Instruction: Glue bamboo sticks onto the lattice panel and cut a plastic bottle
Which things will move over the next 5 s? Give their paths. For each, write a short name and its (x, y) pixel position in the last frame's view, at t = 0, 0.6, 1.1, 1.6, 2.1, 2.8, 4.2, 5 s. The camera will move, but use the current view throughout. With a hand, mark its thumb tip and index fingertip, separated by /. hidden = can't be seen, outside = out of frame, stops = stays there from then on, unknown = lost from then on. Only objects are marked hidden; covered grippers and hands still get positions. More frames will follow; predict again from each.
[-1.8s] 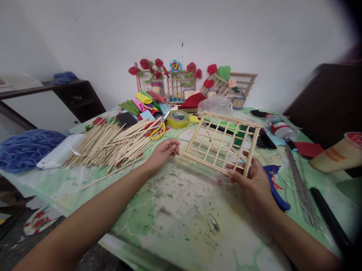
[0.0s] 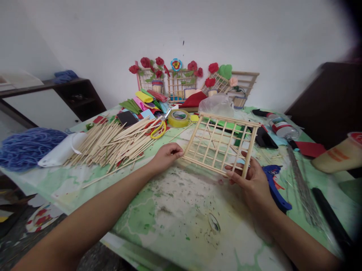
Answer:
bamboo lattice panel: (221, 145) (222, 144) (222, 145) (220, 146) (220, 146) (219, 154) (211, 154) (211, 153)
left hand: (185, 153)/(181, 156) (171, 141)/(169, 147) (182, 145)/(187, 152) (188, 156)/(184, 162) (187, 155)/(184, 160) (186, 151)/(185, 155) (182, 146)/(179, 149) (183, 150)/(183, 144)
right hand: (228, 170)/(240, 152) (230, 168)/(242, 152) (230, 169)/(242, 154) (228, 170)/(240, 153) (231, 169)/(241, 152) (244, 162)/(239, 157) (236, 166)/(235, 157) (237, 167)/(234, 154)

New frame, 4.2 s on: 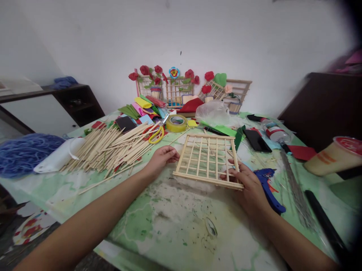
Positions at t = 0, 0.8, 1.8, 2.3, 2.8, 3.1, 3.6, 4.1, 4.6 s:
bamboo lattice panel: (207, 158) (207, 157) (205, 173) (204, 172) (211, 162) (208, 162) (220, 153) (224, 151) (223, 152)
left hand: (179, 151)/(177, 154) (181, 154)/(180, 149) (178, 157)/(177, 159) (179, 157)/(179, 155) (178, 157)/(183, 160) (174, 155)/(179, 158) (176, 150)/(176, 147) (185, 162)/(183, 165) (180, 154)/(178, 164)
right hand: (231, 170)/(230, 161) (232, 170)/(230, 158) (240, 173)/(233, 171) (240, 173)/(233, 171) (236, 168)/(240, 157) (242, 171)/(242, 169) (242, 166)/(241, 163) stops

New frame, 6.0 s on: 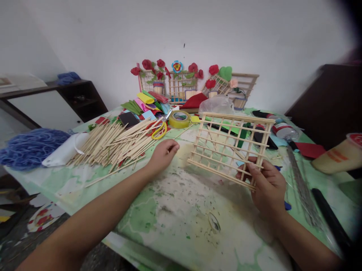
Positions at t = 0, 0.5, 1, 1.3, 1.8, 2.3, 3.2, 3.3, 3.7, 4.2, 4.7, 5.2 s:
bamboo lattice panel: (230, 148) (225, 149) (207, 182) (206, 183) (206, 162) (203, 177) (198, 189) stops
pair of bamboo sticks: hidden hidden (241, 155) (241, 155) (241, 155) (241, 155) (241, 156) (241, 156) (239, 151) (207, 146) (196, 160) (203, 157)
left hand: (179, 146)/(178, 150) (164, 133)/(162, 138) (176, 140)/(183, 152) (178, 149)/(183, 155) (183, 148)/(181, 154) (182, 145)/(182, 152) (180, 151)/(175, 154) (180, 151)/(174, 156) (180, 152)/(173, 159) (178, 144)/(178, 143) (187, 162)/(189, 160) (182, 154)/(184, 152)
right hand: (249, 163)/(248, 161) (246, 163)/(246, 160) (236, 173)/(230, 171) (237, 173)/(230, 172) (251, 156)/(238, 157) (229, 170)/(224, 170) (249, 162)/(251, 165) (252, 162)/(251, 164) (249, 161)/(248, 163) (221, 153)/(216, 152) (209, 165)/(204, 166) (222, 165)/(216, 159)

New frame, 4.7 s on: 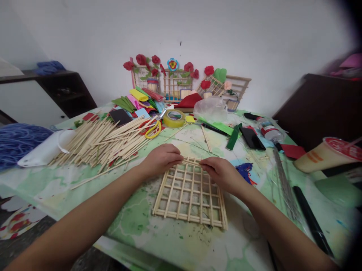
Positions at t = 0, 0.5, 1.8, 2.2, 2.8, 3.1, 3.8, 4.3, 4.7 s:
pair of bamboo sticks: (191, 160) (197, 158) (196, 156) (197, 155) (197, 158) (199, 158) (199, 158) (196, 150) (192, 149)
left hand: (181, 162)/(184, 160) (177, 154)/(179, 152) (181, 157)/(176, 151) (179, 152)/(176, 149) (176, 150)/(174, 149) (178, 151)/(175, 150) (180, 161)/(184, 154) (176, 152)/(177, 151) (175, 152)/(176, 151)
right hand: (203, 166)/(198, 166) (215, 166)/(210, 159) (219, 161)/(219, 161) (223, 157)/(222, 160) (222, 168)/(226, 172) (225, 164)/(229, 171) (221, 156)/(223, 161) (248, 152)/(244, 157) (244, 181)/(251, 180)

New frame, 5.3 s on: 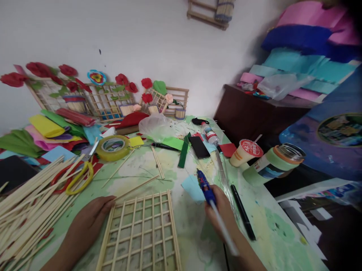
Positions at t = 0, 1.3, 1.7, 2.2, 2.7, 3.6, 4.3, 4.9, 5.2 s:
pair of bamboo sticks: (135, 189) (141, 197) (147, 210) (151, 213) (147, 208) (142, 200) stops
blue hot glue gun: (206, 190) (185, 202) (193, 198) (192, 200) (203, 193) (186, 208) stops
left hand: (113, 202)/(115, 201) (118, 205)/(119, 213) (119, 216)/(120, 222) (122, 219)/(124, 222) unknown
right hand: (208, 203)/(204, 194) (178, 209)/(177, 207) (177, 210)/(178, 197) (179, 206)/(181, 205) (193, 198)/(192, 202) (178, 214)/(184, 217) stops

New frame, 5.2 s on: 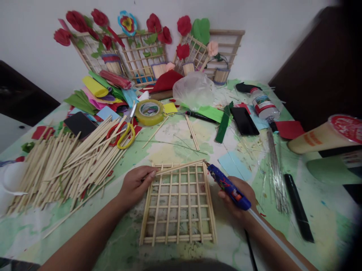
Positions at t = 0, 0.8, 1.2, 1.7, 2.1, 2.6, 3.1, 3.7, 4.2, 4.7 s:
pair of bamboo sticks: (179, 168) (160, 143) (151, 154) (144, 159) (169, 160) (188, 176) (177, 176) (163, 158) stops
blue hot glue gun: (227, 187) (238, 186) (217, 210) (209, 215) (230, 187) (227, 197) (247, 186) (212, 206) stops
left hand: (154, 173)/(159, 171) (149, 164)/(153, 158) (156, 170)/(157, 164) (155, 168)/(157, 172) (177, 185)/(175, 188) (198, 193)/(192, 197) (183, 177)/(181, 185) (173, 169)/(174, 177) (173, 172)/(175, 179) (173, 173)/(174, 178)
right hand: (219, 192)/(226, 197) (227, 189)/(227, 192) (206, 215)/(210, 212) (201, 221)/(205, 217) (204, 196)/(203, 184) (200, 198)/(201, 193) (222, 186)/(220, 179) (205, 221)/(210, 220) (202, 218)/(212, 220) (200, 217)/(210, 218)

